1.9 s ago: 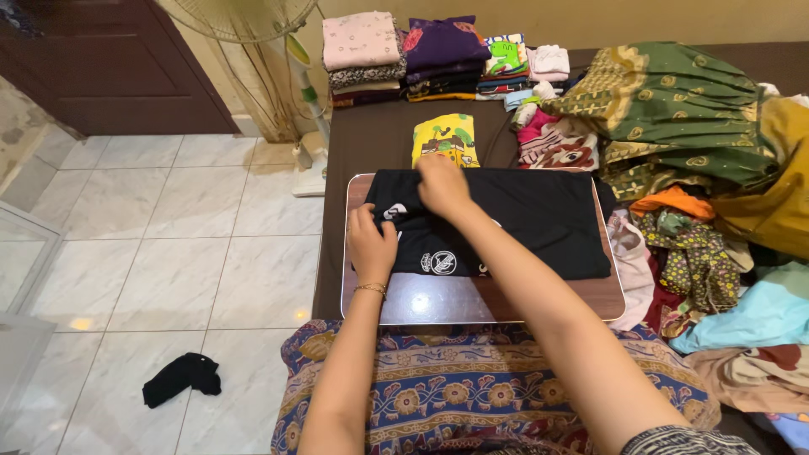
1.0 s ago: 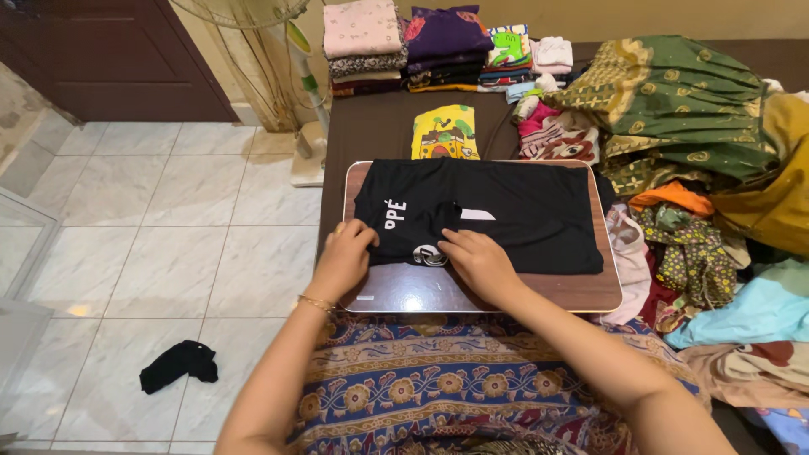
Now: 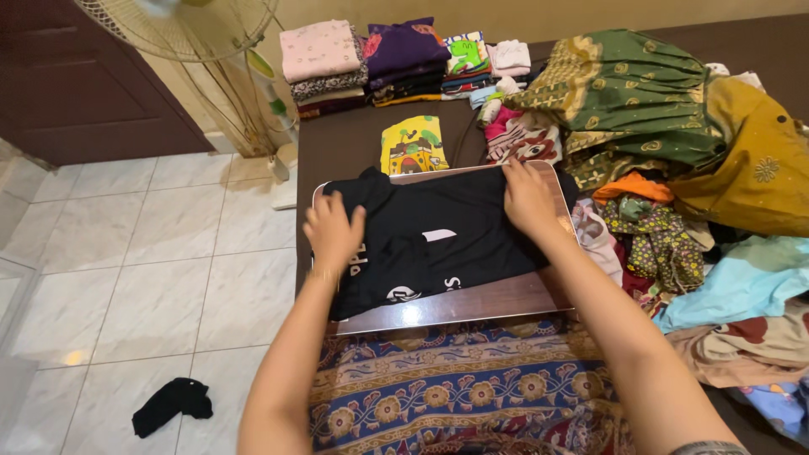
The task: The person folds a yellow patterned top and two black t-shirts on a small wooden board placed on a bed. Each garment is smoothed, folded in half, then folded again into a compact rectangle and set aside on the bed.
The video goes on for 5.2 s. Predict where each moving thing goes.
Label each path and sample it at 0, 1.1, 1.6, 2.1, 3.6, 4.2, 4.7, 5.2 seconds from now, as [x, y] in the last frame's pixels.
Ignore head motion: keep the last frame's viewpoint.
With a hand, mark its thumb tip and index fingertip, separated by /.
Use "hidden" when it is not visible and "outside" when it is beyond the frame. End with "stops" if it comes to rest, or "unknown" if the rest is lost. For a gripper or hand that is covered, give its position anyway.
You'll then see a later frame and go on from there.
black Emirates jersey: [436, 238] [441, 252] [445, 253] [439, 251] [450, 239] [451, 238] [452, 237] [412, 247]
left hand: [361, 211]/[337, 193] [335, 246]/[339, 243] [337, 265]/[339, 263] [334, 218]/[322, 229] [364, 269]/[360, 260] [341, 229]/[349, 219] [383, 228]/[372, 204] [356, 271]/[359, 268]
right hand: [505, 187]/[505, 165] [554, 232]/[555, 224] [558, 239]/[563, 231] [539, 201]/[558, 200] [398, 290]/[394, 256] [430, 224]/[432, 215] [386, 271]/[405, 229] [434, 279]/[418, 255]

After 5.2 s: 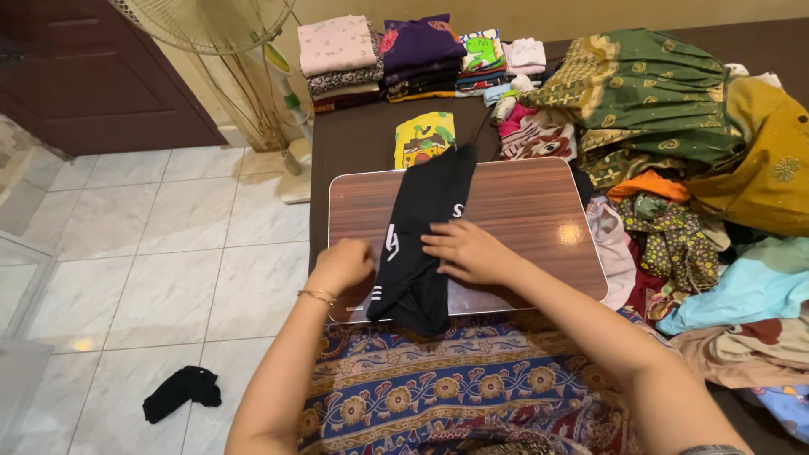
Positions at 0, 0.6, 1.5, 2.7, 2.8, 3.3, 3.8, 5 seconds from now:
black Emirates jersey: [421, 240] [438, 240] [438, 207] [445, 233] [447, 239] [455, 215] [456, 220] [366, 197]
left hand: [364, 263]/[367, 261] [410, 278]/[430, 259] [408, 217]/[395, 191] [428, 285]/[446, 267] [426, 277]/[446, 266] [429, 202]/[428, 204] [428, 218]/[430, 186] [392, 191]/[377, 166]
right hand: [442, 272]/[427, 248] [469, 271]/[450, 265] [477, 234]/[476, 209] [475, 315]/[465, 273] [477, 302]/[465, 272] [480, 199]/[483, 183] [478, 212]/[481, 186] [395, 201]/[405, 205]

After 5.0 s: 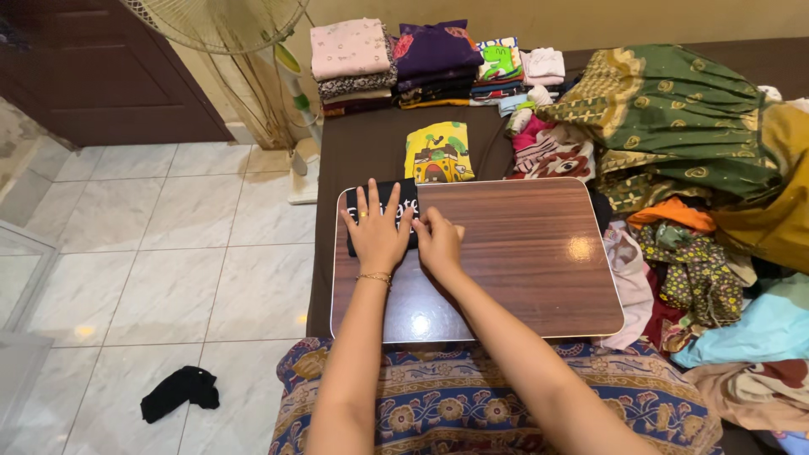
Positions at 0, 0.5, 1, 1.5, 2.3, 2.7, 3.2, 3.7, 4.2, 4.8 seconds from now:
black Emirates jersey: [383, 216] [366, 210] [373, 207] stops
green and mustard patterned dress: [695, 133] [695, 133] [695, 133] [695, 133] [769, 115] [785, 121] outside outside outside outside
black garment with small print: hidden hidden hidden hidden hidden hidden [797, 155] [630, 202] [656, 208] [684, 206]
dark grey garment: hidden hidden hidden hidden hidden hidden [782, 204] [700, 240] [757, 211] [793, 259]
left hand: [410, 211]/[396, 185] [393, 205]/[378, 177] [489, 224]/[449, 189] [721, 229]/[705, 196] [659, 191]/[651, 171] [648, 201]/[638, 174] [627, 199]/[617, 192] [514, 169]/[520, 164] [525, 228]/[510, 196] [532, 212]/[518, 192]
right hand: [413, 221]/[422, 226] [496, 236]/[501, 230] [519, 245]/[523, 238] [744, 249]/[752, 245] [779, 148]/outside [800, 172]/outside [760, 126]/[743, 120] [659, 145]/[676, 133] [691, 203]/[695, 198] [707, 224]/[716, 211]

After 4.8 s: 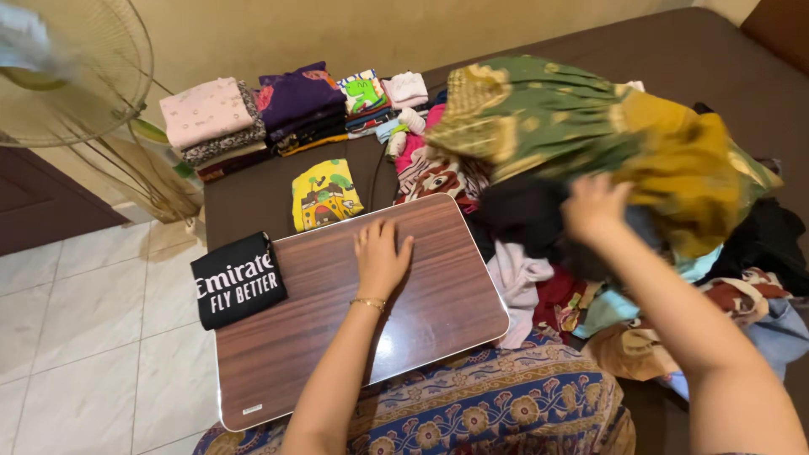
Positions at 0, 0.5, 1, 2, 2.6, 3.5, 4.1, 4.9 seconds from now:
black shorts with white crest: hidden hidden hidden [531, 197] [384, 241] [347, 275] [389, 292] [375, 324]
green and mustard patterned dress: [607, 142] [602, 143] [624, 142] [604, 159] stops
black garment with small print: [525, 212] [489, 283] stops
dark grey garment: [619, 240] [590, 263] stops
left hand: [410, 241]/[395, 224] [407, 234]/[385, 215] [409, 234]/[387, 216] [478, 224]/[456, 182] [306, 223]/[316, 211] [351, 300]/[350, 296] [380, 305]/[386, 301] [392, 273]/[405, 267]
right hand: [571, 212]/[577, 198] [532, 199]/[533, 171] [598, 140]/[612, 137] [519, 162]/[512, 159] [465, 170]/[452, 169] [394, 309]/[403, 298] [340, 269]/[327, 269] [394, 302]/[382, 304]

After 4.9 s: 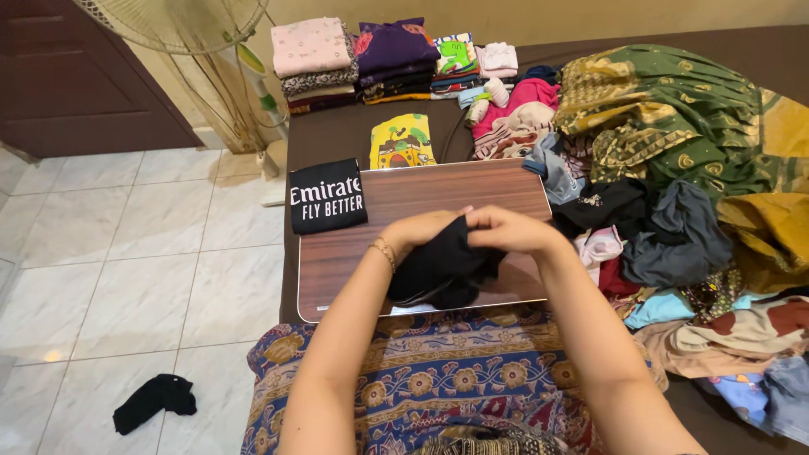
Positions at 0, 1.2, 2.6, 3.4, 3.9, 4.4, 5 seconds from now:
black shorts with white crest: [442, 263] [439, 231] [444, 237] [474, 227] [468, 227] [467, 235] [484, 211]
left hand: [467, 218]/[476, 219] [483, 279]/[457, 289] [442, 225]/[449, 228] [454, 195]/[450, 171] [412, 166]/[417, 154] [417, 187]/[406, 178] [407, 186]/[399, 187]
right hand: [468, 244]/[454, 245] [413, 194]/[399, 185] [429, 211]/[406, 197] [467, 165]/[469, 147] [520, 167]/[521, 157] [529, 150]/[529, 144] [450, 274]/[433, 261]

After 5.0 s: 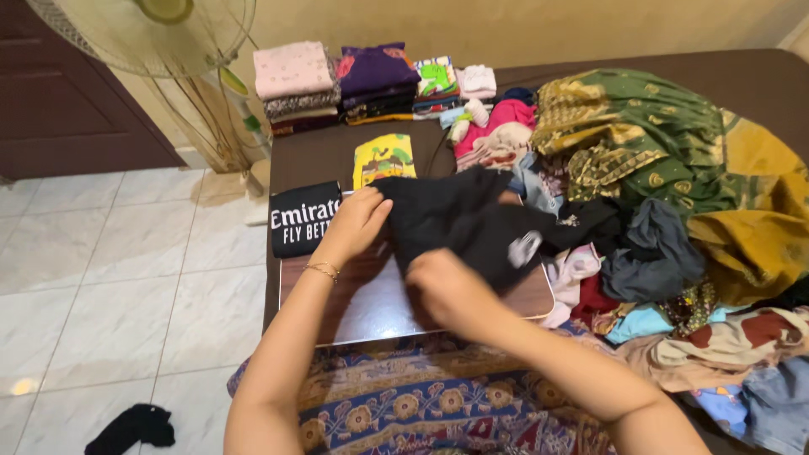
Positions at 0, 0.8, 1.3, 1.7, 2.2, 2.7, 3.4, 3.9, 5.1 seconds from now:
black shorts with white crest: [463, 227] [436, 259] [432, 266] [433, 264] [438, 270] [430, 265] [453, 257] [443, 259] [430, 250]
left hand: [388, 203]/[380, 205] [410, 264]/[394, 244] [413, 235]/[398, 206] [412, 233]/[395, 204] [387, 244]/[382, 234] [371, 260]/[357, 247] [388, 238]/[392, 218] [368, 226]/[363, 211] [362, 256]/[363, 251]
right hand: [430, 291]/[412, 279] [492, 226]/[492, 218] [457, 213]/[473, 209] [530, 171]/[537, 170] [498, 194]/[510, 197] [459, 254]/[460, 231] [489, 212]/[489, 195] [494, 225]/[505, 211] [484, 199]/[491, 193]

